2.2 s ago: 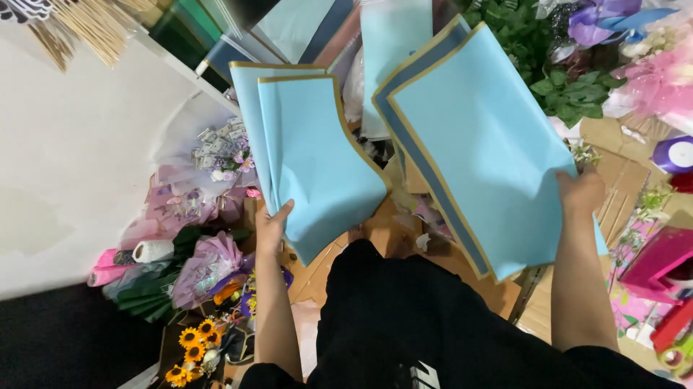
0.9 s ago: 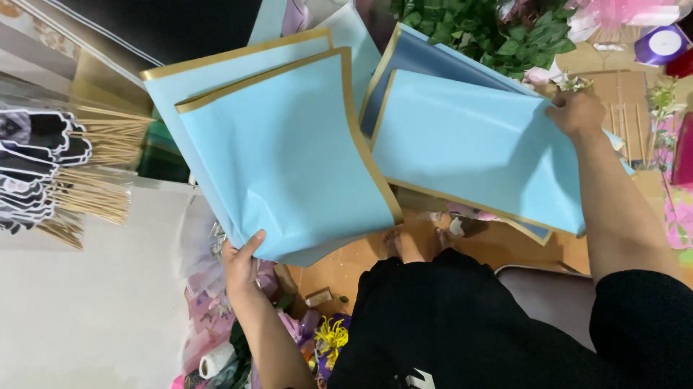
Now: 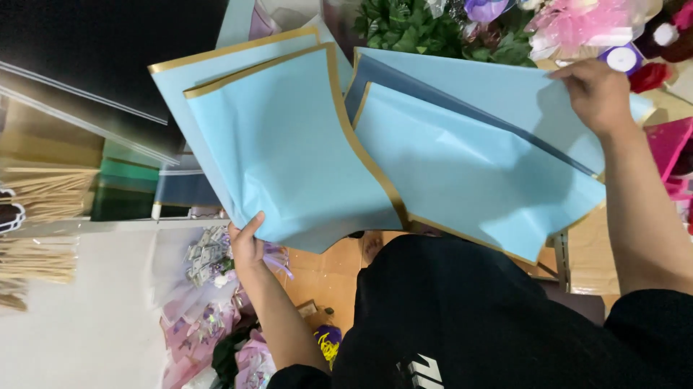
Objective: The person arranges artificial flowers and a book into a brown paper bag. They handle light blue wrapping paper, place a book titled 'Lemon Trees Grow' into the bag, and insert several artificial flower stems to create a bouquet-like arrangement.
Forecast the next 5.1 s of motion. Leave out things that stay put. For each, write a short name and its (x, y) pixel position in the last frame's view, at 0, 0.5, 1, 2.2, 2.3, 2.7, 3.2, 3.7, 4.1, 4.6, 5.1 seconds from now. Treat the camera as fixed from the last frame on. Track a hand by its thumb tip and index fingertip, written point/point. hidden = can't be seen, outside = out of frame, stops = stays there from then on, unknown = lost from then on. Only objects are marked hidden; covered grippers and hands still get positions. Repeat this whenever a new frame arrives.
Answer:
folded bright blue gold-edged wrapping paper: (290, 151) (245, 168) (228, 192) (240, 198) (239, 199) (243, 200) (244, 200) (246, 199) (255, 198) (257, 203) (257, 218)
folded pale blue gold-edged wrapping paper: (195, 92) (130, 126) (120, 154) (134, 170) (130, 174) (130, 177) (135, 179) (140, 173) (150, 173) (155, 184) (155, 203)
large light blue gold-edged wrapping sheet: (509, 97) (518, 107) (526, 116) (451, 161) (451, 161) (451, 161) (438, 147) (489, 113) (491, 112) (453, 128) (437, 147)
dark blue gold-edged wrapping sheet: (433, 89) (433, 89) (433, 89) (397, 82) (398, 82) (414, 71) (340, 100) stops
left hand: (260, 215)/(250, 198) (240, 226)/(222, 220) (226, 249)/(209, 240) (230, 263)/(217, 253) (230, 264)/(217, 254) (235, 264)/(221, 252) (237, 262)/(223, 253) (238, 262)/(225, 249) (245, 262)/(231, 251) (249, 266)/(235, 250) (252, 274)/(237, 265)

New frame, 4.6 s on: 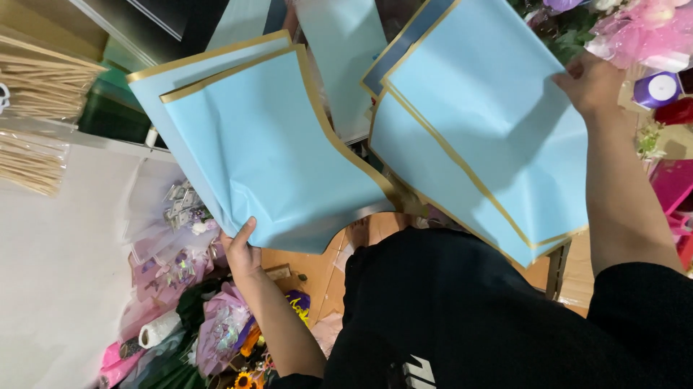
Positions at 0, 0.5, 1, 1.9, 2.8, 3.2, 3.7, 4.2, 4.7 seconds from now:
folded bright blue gold-edged wrapping paper: (271, 155) (269, 170) (271, 168) (288, 167) (281, 183) (276, 187) (272, 191) (287, 197) (238, 219)
folded pale blue gold-edged wrapping paper: (162, 108) (160, 129) (168, 128) (208, 107) (204, 118) (195, 125) (192, 131) (195, 158) (154, 212)
large light blue gold-edged wrapping sheet: (498, 119) (547, 144) stops
light blue gold-edged wrapping sheet: (433, 173) (433, 173) (433, 173) (422, 154) (436, 131) (426, 133) (412, 140) (509, 233) (509, 233)
left hand: (252, 220)/(236, 200) (254, 229)/(240, 217) (254, 229)/(241, 215) (257, 218)/(248, 209) (242, 232)/(238, 216) (237, 235)/(234, 219) (237, 239)/(229, 228) (239, 258)/(232, 245) (191, 293)/(198, 273)
right hand: (551, 74)/(566, 71) (437, 138)/(434, 120) (398, 175)/(390, 153) (429, 171)/(433, 175) (490, 128)/(492, 145) (472, 130)/(480, 147) (438, 138)/(445, 151) (333, 198)/(332, 181) (296, 202)/(296, 194)

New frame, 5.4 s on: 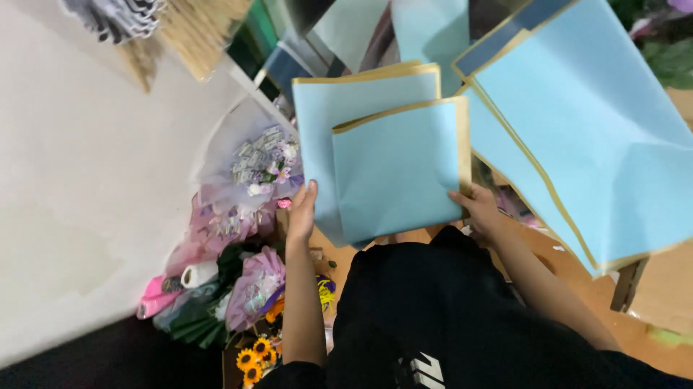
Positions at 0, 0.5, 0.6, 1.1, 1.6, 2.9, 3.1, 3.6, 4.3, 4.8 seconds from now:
folded bright blue gold-edged wrapping paper: (398, 170) (494, 177) (496, 175) (502, 168) (498, 164) (495, 157) (501, 166) (604, 223) (603, 222) (612, 221)
folded pale blue gold-edged wrapping paper: (319, 146) (493, 89) (501, 87) (503, 87) (502, 87) (494, 86) (474, 91) (450, 124) (440, 120) (407, 120)
left hand: (314, 183)/(321, 175) (443, 127)/(431, 125) (450, 123)/(435, 123) (453, 122)/(433, 125) (445, 116)/(426, 125) (448, 112)/(425, 123) (444, 113)/(423, 123) (396, 113)/(391, 112) (390, 108)/(389, 113) (350, 119)/(346, 114)
right hand: (446, 190)/(449, 188) (524, 218)/(527, 219) (526, 214)/(530, 215) (530, 208)/(533, 210) (526, 202)/(530, 203) (523, 195)/(526, 198) (528, 206)/(533, 207) (630, 268)/(636, 269) (627, 264)/(636, 265) (636, 267)/(642, 269)

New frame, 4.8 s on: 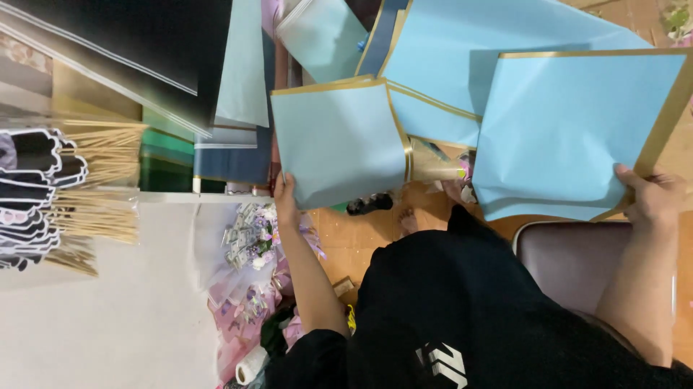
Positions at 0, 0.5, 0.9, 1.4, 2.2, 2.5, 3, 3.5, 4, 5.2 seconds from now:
folded bright blue gold-edged wrapping paper: (572, 133) (560, 136) (570, 144) (575, 150) (307, 181) (300, 180) (462, 177) (578, 66) (331, 95) (329, 50)
folded pale blue gold-edged wrapping paper: (339, 144) (309, 150) (329, 128) (326, 83) (258, 111) (338, 75) (425, 151) (402, 64) outside outside
pack of pale mint wrapping paper: (323, 38) (323, 38) (323, 38) (323, 38) (323, 38) (323, 38) (323, 38) (323, 38) hidden (357, 101)
left hand: (287, 174)/(285, 168) (267, 199)/(269, 187) (271, 136)/(272, 129) (280, 100)/(279, 98) (295, 199)/(293, 188) (292, 234)/(288, 229) (402, 256)/(414, 253) (455, 126)/(454, 90) (282, 119)/(274, 114) (303, 60)/(295, 64)
right hand: (617, 165)/(624, 164) (616, 164)/(623, 161) (619, 173)/(624, 170) (616, 184)/(621, 182) (415, 192)/(442, 204) (383, 160)/(383, 152) (410, 190)/(405, 170) (538, 144)/(541, 129) (401, 109)/(403, 107) (361, 43)/(367, 37)

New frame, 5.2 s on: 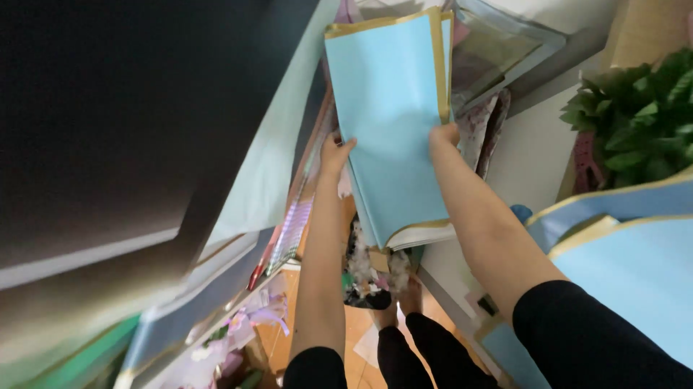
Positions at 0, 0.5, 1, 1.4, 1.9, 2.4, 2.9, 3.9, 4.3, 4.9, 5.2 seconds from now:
folded bright blue gold-edged wrapping paper: (392, 130) (393, 134) (391, 134) (387, 148) (428, 171) (276, 374) outside (175, 387) outside outside outside
folded pale blue gold-edged wrapping paper: (445, 59) (441, 73) (433, 69) (433, 78) (506, 152) (280, 326) outside hidden hidden hidden hidden
pack of pale mint wrapping paper: (417, 236) (393, 236) (369, 236) (351, 236) hidden hidden hidden outside (168, 378) hidden hidden
left hand: (357, 138)/(340, 131) (367, 155)/(346, 147) (353, 157)/(348, 147) (361, 154)/(349, 144) (392, 224)/(400, 196) outside outside (207, 380)/(206, 379) outside (299, 344)/(283, 349) (336, 333)/(321, 328)
right hand: (435, 135)/(443, 129) (433, 136)/(445, 135) (432, 139)/(447, 123) (433, 141)/(439, 136) (416, 168)/(420, 153) (325, 297)/(319, 282) outside (216, 334)/(221, 333) (222, 343)/(213, 333) (366, 307)/(371, 298) (360, 290)/(369, 294)

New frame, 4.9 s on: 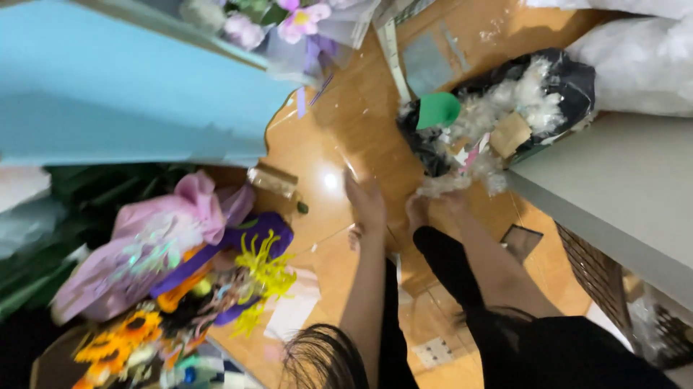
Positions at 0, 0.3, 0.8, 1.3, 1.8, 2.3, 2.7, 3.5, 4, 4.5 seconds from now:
clear bag of white stuffing: (639, 65) (639, 65) (639, 65) (639, 65) (639, 65) (639, 65) (639, 65) (665, 49) (670, 46) (692, 51)
left hand: (370, 178)/(343, 169) (412, 198)/(398, 178) (417, 222)/(408, 211) (540, 234)/(523, 222) outside outside outside (586, 110)/(568, 98) (689, 107)/(690, 85) outside
right hand: (434, 189)/(440, 183) (435, 166)/(438, 177) (479, 172)/(487, 180) (571, 198)/(567, 193) outside outside outside (661, 59)/(673, 52) outside outside

